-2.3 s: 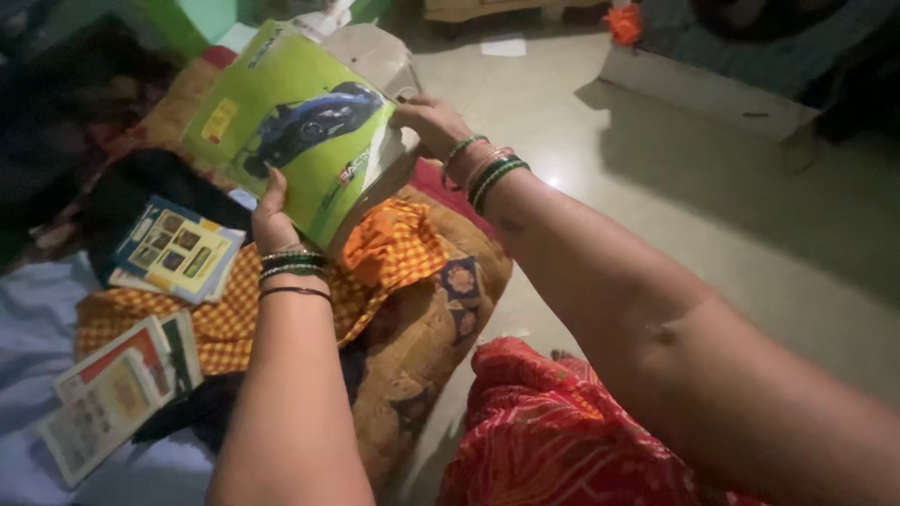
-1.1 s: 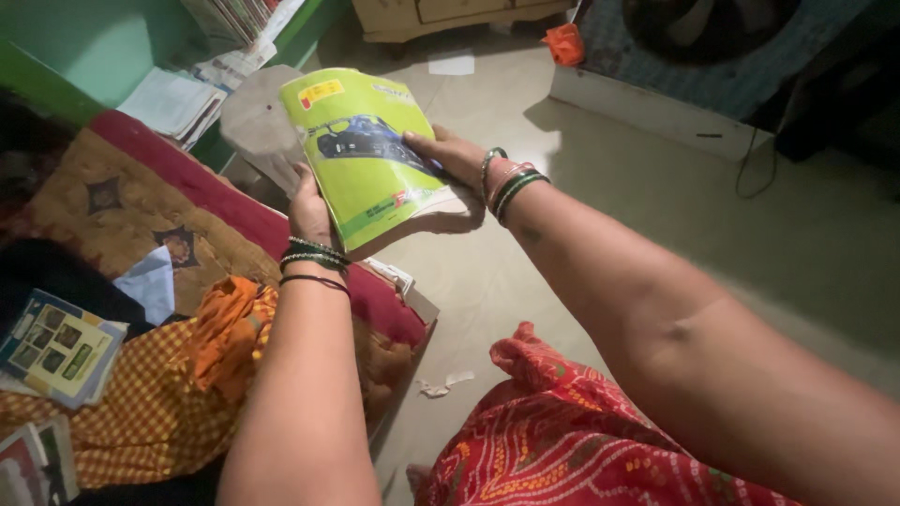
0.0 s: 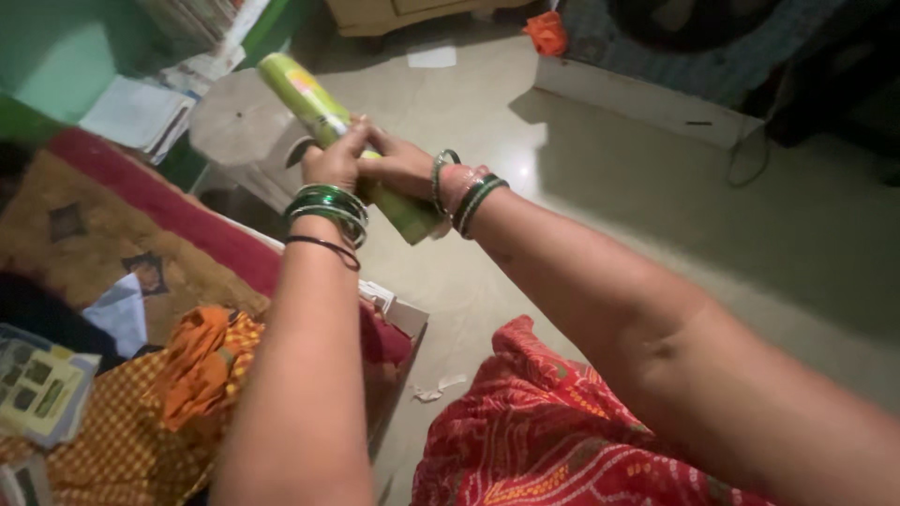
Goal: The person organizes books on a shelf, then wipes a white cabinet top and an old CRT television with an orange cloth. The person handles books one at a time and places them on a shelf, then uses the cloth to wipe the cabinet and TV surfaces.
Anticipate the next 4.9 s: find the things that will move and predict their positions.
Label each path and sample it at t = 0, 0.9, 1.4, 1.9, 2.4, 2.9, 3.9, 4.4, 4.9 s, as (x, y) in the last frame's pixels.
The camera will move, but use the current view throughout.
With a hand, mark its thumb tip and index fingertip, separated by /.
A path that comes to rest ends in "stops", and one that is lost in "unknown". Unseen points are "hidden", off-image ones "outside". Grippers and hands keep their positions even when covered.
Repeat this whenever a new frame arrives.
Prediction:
green notebook with blue race car: (345, 143) (330, 108) (278, 131) (170, 161) (23, 200) outside (100, 165) (79, 174) (26, 158)
left hand: (364, 117)/(358, 129) (285, 116)/(295, 114) (254, 154)/(263, 156) (192, 196)/(195, 191) (86, 224)/(108, 222) (103, 242)/(107, 248) (223, 250)/(204, 244) (208, 242)/(188, 237) (161, 226)/(133, 234)
right hand: (352, 166)/(352, 119) (400, 100)/(393, 108) (355, 108)/(358, 128) (274, 134)/(280, 150) (177, 153)/(184, 167) (167, 172)/(164, 169) (224, 178)/(223, 176) (221, 186)/(219, 179) (201, 181)/(200, 177)

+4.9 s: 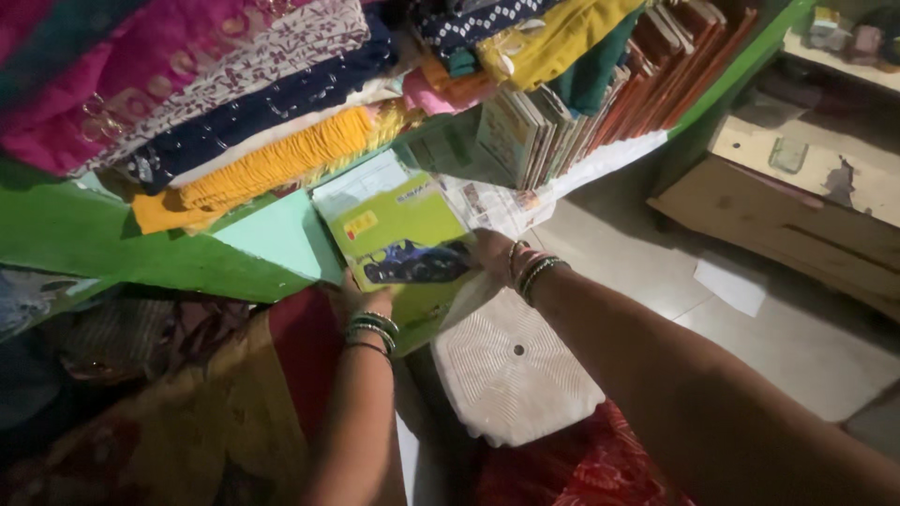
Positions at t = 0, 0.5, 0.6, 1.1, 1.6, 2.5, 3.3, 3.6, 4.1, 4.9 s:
green notebook with blue race car: (405, 256) (374, 246) (380, 275) (380, 275) (380, 275) (380, 275) (380, 275) (380, 275) hidden hidden
left hand: (394, 285)/(358, 270) (370, 296)/(337, 269) (374, 311)/(334, 285) (308, 449)/(270, 442) (348, 446)/(300, 437) (412, 441)/(351, 423) (456, 499)/(374, 451) outside outside outside
right hand: (465, 262)/(463, 250) (447, 259)/(446, 230) (443, 290)/(436, 264) (418, 367)/(407, 355) (410, 432)/(392, 411) (460, 451)/(443, 405) (555, 488)/(552, 413) outside/(524, 479) outside outside

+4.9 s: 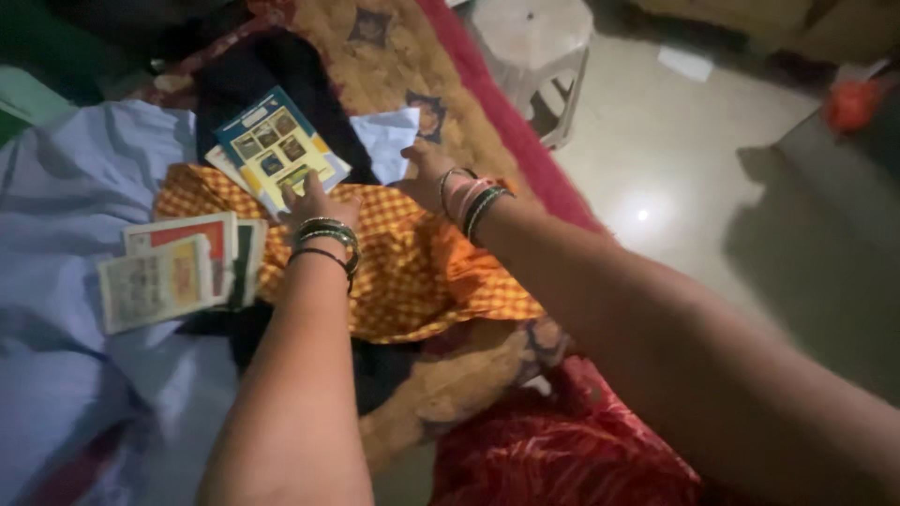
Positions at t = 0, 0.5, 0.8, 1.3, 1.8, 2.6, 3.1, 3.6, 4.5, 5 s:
blue and yellow project book: (276, 150) (276, 150) (276, 150) (276, 150) (295, 145) (313, 139) (370, 204) (354, 208) (494, 92) (667, 41)
white book with yellow oval: (225, 164) (225, 164) (225, 164) (225, 164) (246, 165) (259, 139) (313, 190) (298, 218) (271, 264) (271, 264)
left hand: (353, 199)/(309, 169) (340, 200)/(308, 168) (341, 209)/(313, 173) (350, 214)/(312, 176) (315, 192)/(259, 181) (314, 161)/(308, 170) (360, 216)/(340, 213) (363, 246)/(327, 250) (442, 133)/(434, 114) (564, 89)/(559, 75)
right hand: (395, 183)/(401, 144) (373, 188)/(372, 167) (391, 218)/(385, 173) (388, 208)/(390, 180) (384, 218)/(398, 177) (397, 210)/(415, 176) (412, 218)/(428, 206) (414, 229)/(404, 215) (581, 160)/(581, 124) (775, 117)/(766, 79)

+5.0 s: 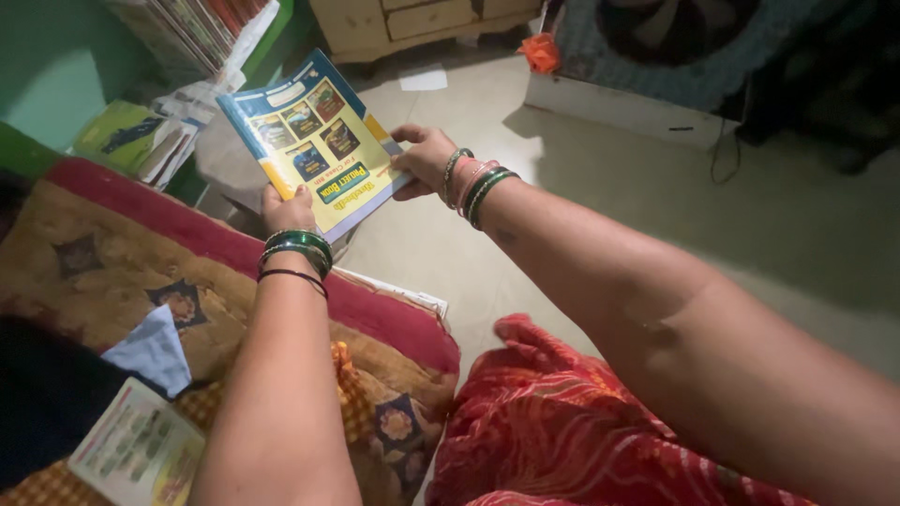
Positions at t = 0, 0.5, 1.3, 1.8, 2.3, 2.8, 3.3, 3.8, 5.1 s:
blue and yellow project book: (315, 146) (295, 87) (280, 16) (220, 12) (176, 42) (193, 84) (135, 55) stops
left hand: (305, 185)/(297, 178) (287, 137)/(279, 130) (270, 89)/(263, 87) (222, 100)/(216, 99) (202, 131)/(191, 123) (234, 166)/(213, 160) (163, 140)/(130, 148) (203, 128)/(178, 130) (256, 153)/(233, 170)
right hand: (390, 160)/(385, 140) (365, 102)/(360, 84) (319, 20)/(308, 14) (275, 27)/(251, 13) (238, 62)/(217, 48) (253, 98)/(236, 88) (202, 95)/(197, 77) (241, 101)/(231, 87) (318, 123)/(302, 114)

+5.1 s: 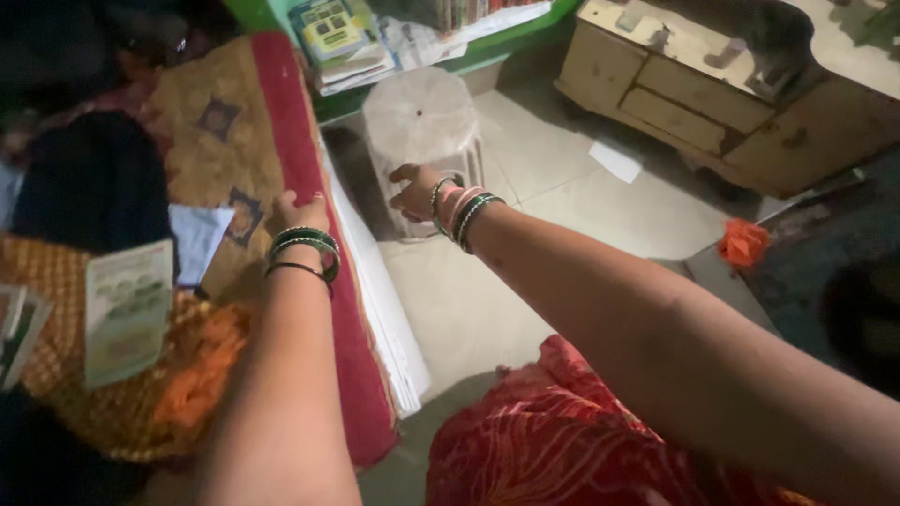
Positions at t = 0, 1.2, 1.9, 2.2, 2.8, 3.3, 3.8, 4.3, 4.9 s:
white book with yellow oval: (128, 311) (128, 311) (124, 259) (122, 248) (149, 249) (202, 223) (386, 180) (409, 92) (392, 46)
left hand: (319, 197)/(291, 198) (224, 317)/(211, 318) (203, 297)/(182, 294) (200, 306)/(177, 290) (232, 270)/(218, 289) (244, 225)/(252, 237) (359, 181)/(364, 196) (372, 122)/(380, 140) (361, 89)/(362, 105)
right hand: (394, 203)/(389, 180) (332, 283)/(311, 281) (256, 288)/(275, 270) (250, 280)/(276, 259) (263, 270)/(271, 253) (308, 218)/(314, 192) (446, 203)/(457, 163) (457, 123)/(469, 93) (442, 74)/(449, 53)

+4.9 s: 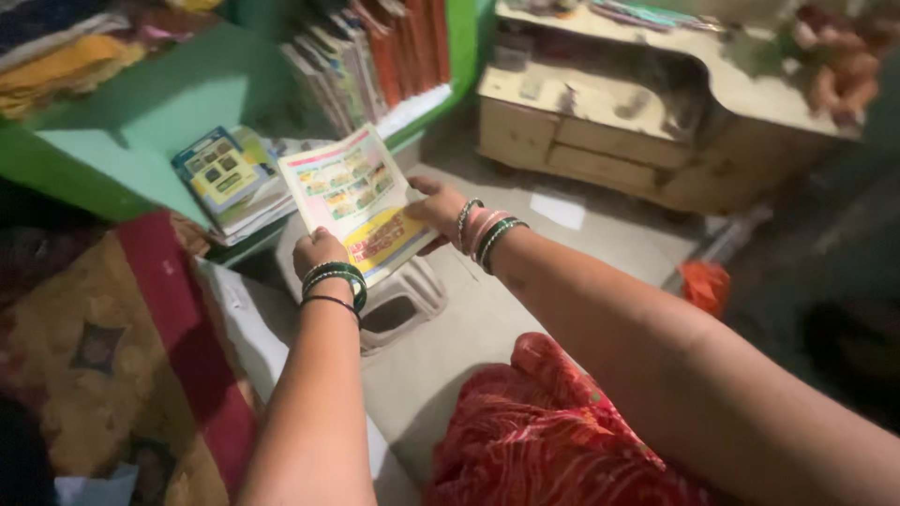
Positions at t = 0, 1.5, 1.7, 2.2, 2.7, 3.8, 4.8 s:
white book with yellow oval: (356, 201) (255, 176) (255, 176) (255, 176) (255, 176) hidden hidden
left hand: (320, 228)/(323, 240) (268, 263)/(245, 255) (287, 257)/(257, 250) (336, 237)/(302, 229) (355, 291)/(313, 285) (349, 420)/(309, 403) outside
right hand: (407, 208)/(406, 180) (297, 260)/(303, 266) (319, 250)/(321, 254) (382, 229)/(381, 224) (398, 276)/(393, 270) (396, 425)/(391, 405) (336, 491)/(342, 468)

